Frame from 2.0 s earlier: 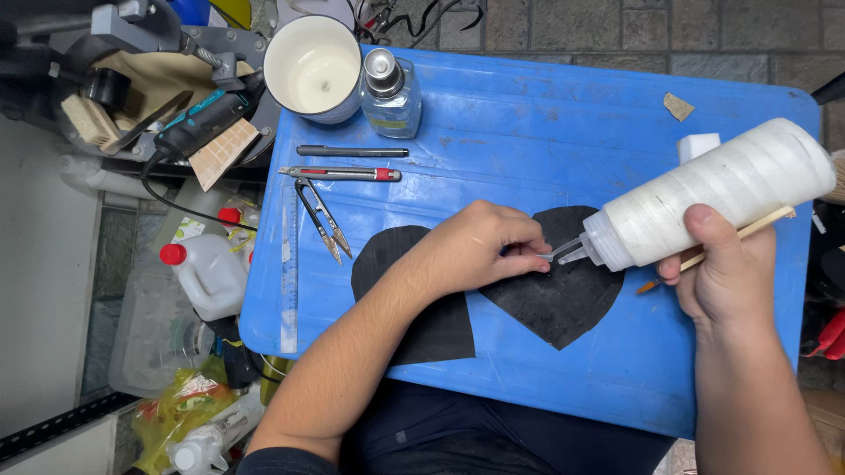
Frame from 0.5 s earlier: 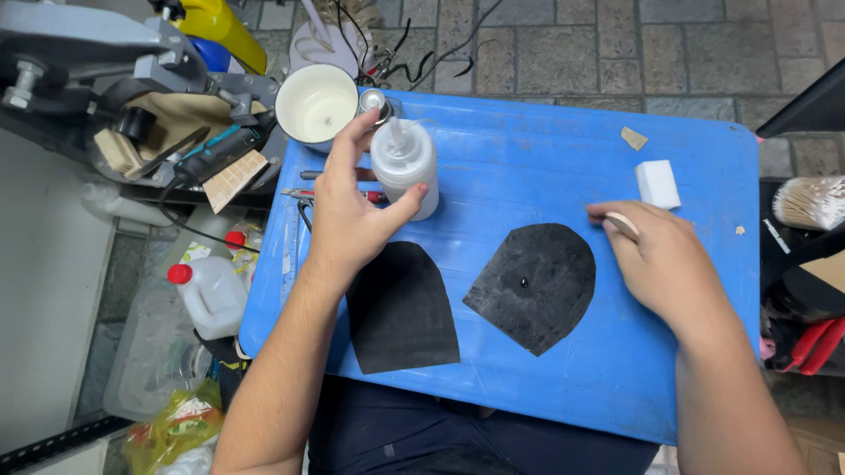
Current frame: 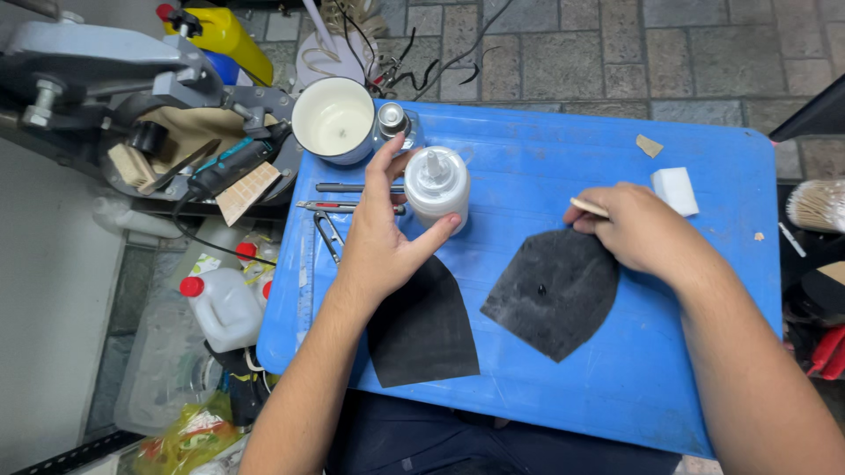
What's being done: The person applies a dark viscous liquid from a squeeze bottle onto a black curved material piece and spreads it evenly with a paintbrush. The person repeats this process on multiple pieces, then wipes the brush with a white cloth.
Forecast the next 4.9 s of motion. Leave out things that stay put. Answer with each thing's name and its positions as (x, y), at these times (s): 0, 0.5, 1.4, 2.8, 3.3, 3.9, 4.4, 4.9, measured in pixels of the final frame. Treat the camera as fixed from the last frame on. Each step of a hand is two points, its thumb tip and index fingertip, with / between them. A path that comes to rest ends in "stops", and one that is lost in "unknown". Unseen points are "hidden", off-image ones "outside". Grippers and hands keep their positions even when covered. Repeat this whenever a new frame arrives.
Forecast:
wooden paintbrush with orange bristles: (590, 208) (682, 206) (591, 267) (582, 258) (611, 282) (579, 279) (575, 263) (593, 265)
black curved material piece: (554, 292) (581, 250) stops
left hand: (459, 222)/(396, 134) (429, 289)/(405, 271) (527, 321)/(523, 292) (524, 321)/(522, 297) (522, 316)/(517, 297) (523, 322)/(515, 304) (521, 326)/(504, 312) (518, 328)/(506, 313)
right hand: (582, 223)/(574, 218) (713, 179)/(671, 170) (578, 276)/(588, 267) (578, 270)/(576, 266) (607, 289)/(602, 279) (574, 292)/(580, 277) (570, 270)/(577, 257) (596, 273)/(592, 262)

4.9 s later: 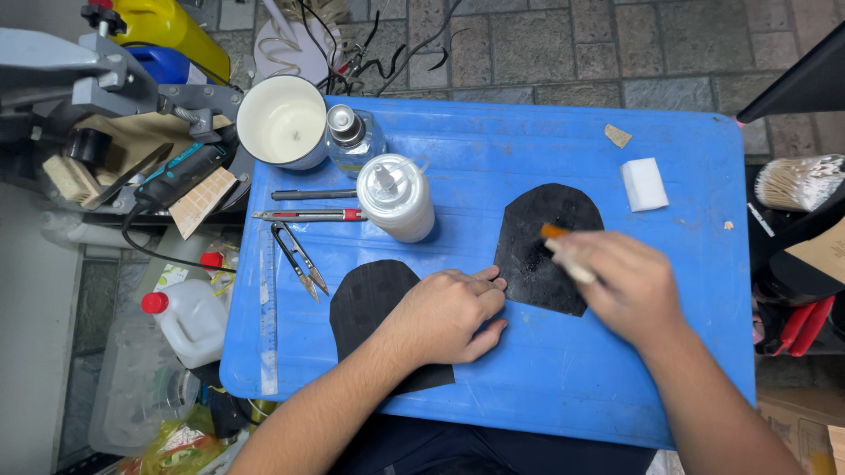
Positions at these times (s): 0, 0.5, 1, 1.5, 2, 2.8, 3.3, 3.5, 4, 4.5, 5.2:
translucent white squeeze bottle: (396, 199) (396, 199) (396, 199) (396, 199) (396, 199) (396, 199) (323, 192) (231, 220) (203, 231) (220, 187) (501, 192)
wooden paintbrush with orange bristles: (566, 256) (573, 244) (634, 207) (667, 222) (658, 206) (778, 213) (771, 261) (742, 249) (665, 218) (584, 186) (572, 265)
black curved material piece: (547, 247) (547, 247) (547, 247) (548, 242) (586, 266) (728, 157) (670, 139) stops
white sponge block: (644, 185) (644, 185) (644, 185) (644, 185) (644, 185) (644, 185) (644, 185) (644, 185) (607, 159) (505, 210) (520, 194)
left hand: (498, 325)/(485, 311) (496, 332)/(485, 316) (496, 327)/(489, 310) (524, 232)/(499, 195) (586, 208)/(539, 166) (443, 235)/(365, 220) (369, 217)/(262, 168) (277, 230)/(166, 196) (243, 236)/(143, 211) (269, 190)/(162, 157) (532, 227)/(471, 162)
right hand: (570, 264)/(566, 253) (576, 246)/(577, 233) (619, 213)/(633, 204) (657, 211)/(659, 207) (645, 216)/(630, 208) (783, 181)/(778, 183) (722, 168)/(727, 174) (676, 164)/(683, 171) (616, 170)/(644, 161) (545, 204)/(567, 195) (584, 217)/(533, 244)

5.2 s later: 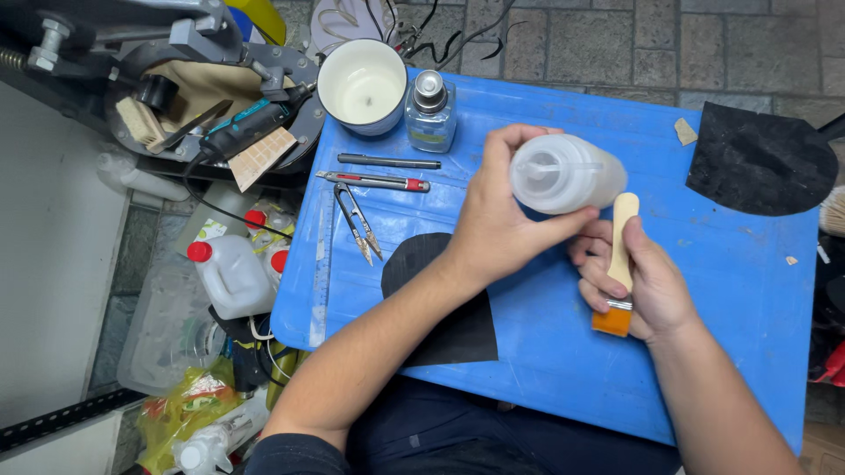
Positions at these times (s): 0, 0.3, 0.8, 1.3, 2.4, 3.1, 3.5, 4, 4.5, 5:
translucent white squeeze bottle: (568, 174) (679, 196) (704, 187) (644, 214) (647, 198) (651, 197) (661, 196) (698, 181) (684, 178) (699, 181)
wooden paintbrush with orange bristles: (619, 264) (661, 273) (682, 260) (648, 278) (648, 253) (657, 252) (667, 253) (722, 237) (707, 233) (723, 236)
black curved material piece: (444, 306) (444, 306) (444, 306) (444, 306) (488, 263) (551, 274) stops
white sponge block: (583, 182) (587, 177) (517, 202) (290, 131) (320, 130) stops
left hand: (594, 215)/(543, 139) (625, 260)/(637, 165) (515, 223)/(514, 185) (303, 140)/(287, 122) (533, 324)/(494, 285) (565, 230)/(577, 204) (570, 243)/(568, 218) (538, 223)/(528, 211) (530, 237)/(514, 224) (534, 243)/(520, 230)
right hand: (641, 216)/(580, 237) (741, 187)/(662, 183) (732, 173)/(692, 166) (666, 194)/(641, 190) (694, 200)/(637, 201) (688, 201)/(646, 208) (692, 204)/(658, 206) (667, 203)/(687, 186) (650, 195)/(674, 178) (658, 199)/(695, 169)

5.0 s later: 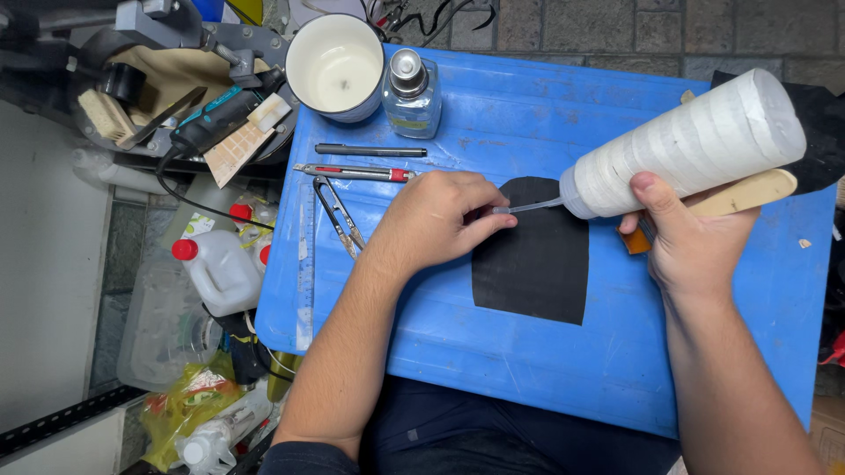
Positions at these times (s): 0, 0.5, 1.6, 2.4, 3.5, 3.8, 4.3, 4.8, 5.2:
translucent white squeeze bottle: (683, 148) (693, 169) (640, 193) (673, 175) (485, 97) stops
wooden paintbrush with orange bristles: (708, 206) (728, 221) (685, 231) (670, 237) (678, 197) (667, 192) (614, 159) (628, 161) (596, 171)
left hand: (512, 223)/(498, 209) (522, 255)/(509, 238) (500, 292)/(481, 276) (559, 246)/(527, 230) (500, 111)/(446, 41) (503, 163)/(465, 134) (516, 257)/(521, 231) (526, 267)/(517, 228) (527, 267)/(509, 228)
right hand: (640, 170)/(679, 135) (645, 196)/(671, 181) (619, 215)/(630, 185) (704, 178)/(650, 184) (721, 177)/(663, 167) (679, 178)/(649, 176) (590, 176)/(612, 144) (599, 171)/(629, 150) (586, 172)/(612, 154)

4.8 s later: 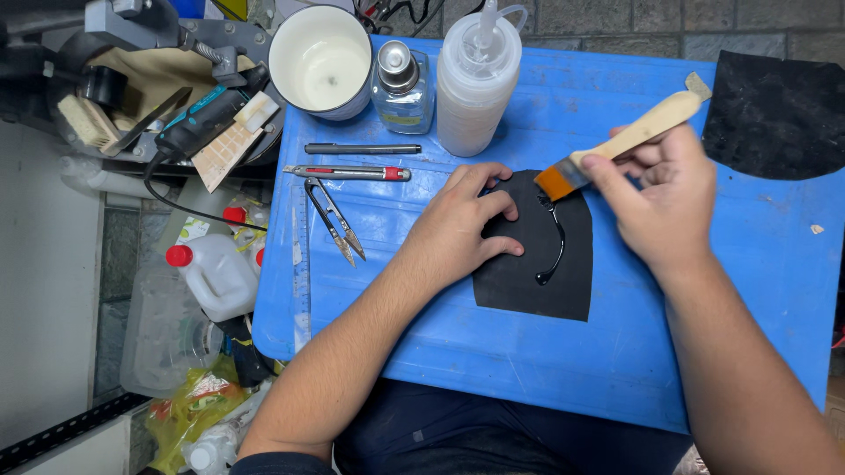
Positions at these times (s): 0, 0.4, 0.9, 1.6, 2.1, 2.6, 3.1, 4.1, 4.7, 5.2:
wooden paintbrush with orange bristles: (618, 145) (585, 158) (652, 147) (626, 162) (645, 157) (635, 159) (608, 179) (610, 180) (611, 166) (611, 181)
black curved material piece: (533, 247) (533, 247) (533, 247) (533, 247) (530, 251) (536, 248) (539, 250) (534, 254) (534, 258) (552, 271)
left hand: (519, 258)/(509, 219) (520, 258)/(500, 219) (520, 256)/(502, 221) (518, 263)/(500, 222) (517, 261)/(493, 218) (519, 260)/(490, 214) (524, 260)/(476, 206) (524, 257)/(464, 221) (523, 265)/(459, 235) (524, 291)/(490, 222)
right hand: (588, 158)/(618, 134) (575, 159)/(601, 139) (611, 153)/(643, 146) (600, 166)/(628, 153) (606, 166)/(635, 153) (602, 171)/(626, 160) (594, 181)/(618, 165) (592, 181)/(612, 166) (597, 170)/(618, 156) (602, 180)/(624, 163)

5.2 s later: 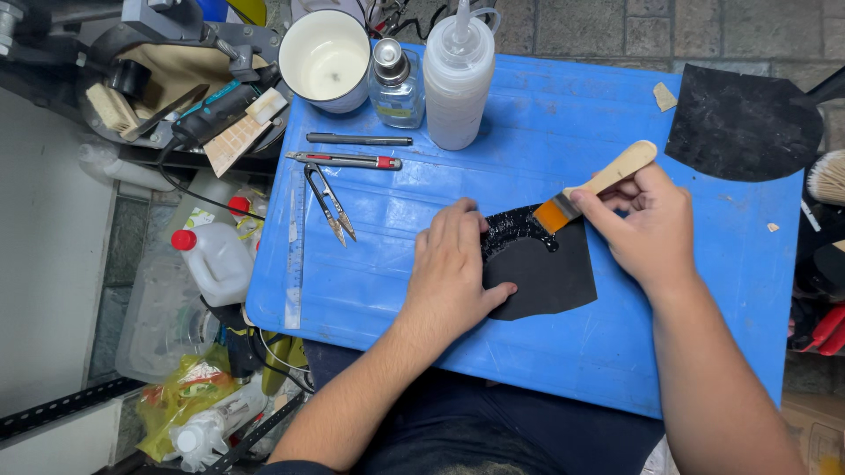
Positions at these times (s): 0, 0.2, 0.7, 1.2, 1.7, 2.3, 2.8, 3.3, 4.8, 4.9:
wooden paintbrush with orange bristles: (595, 185) (639, 170) (662, 158) (609, 160) (626, 174) (598, 186) (590, 197) (617, 192) (638, 195) (599, 211)
black curved material piece: (531, 261) (533, 262) (537, 258) (537, 257) (539, 255) (540, 257) (539, 262) (541, 266) (563, 252) (560, 253)
left hand: (510, 289)/(479, 220) (512, 292)/(487, 216) (516, 292)/(486, 220) (523, 295)/(482, 231) (526, 296)/(481, 229) (533, 297)/(476, 230) (539, 300)/(474, 231) (541, 302)/(473, 233) (523, 275)/(452, 237) (512, 253)/(458, 214)
right hand: (586, 184)/(608, 168) (606, 176)/(628, 163) (623, 165)/(647, 158) (592, 160)/(611, 153) (595, 178)/(615, 167) (586, 184)/(604, 173) (576, 196)/(590, 184) (587, 196)/(605, 186) (615, 199)/(636, 176) (582, 220)/(595, 195)

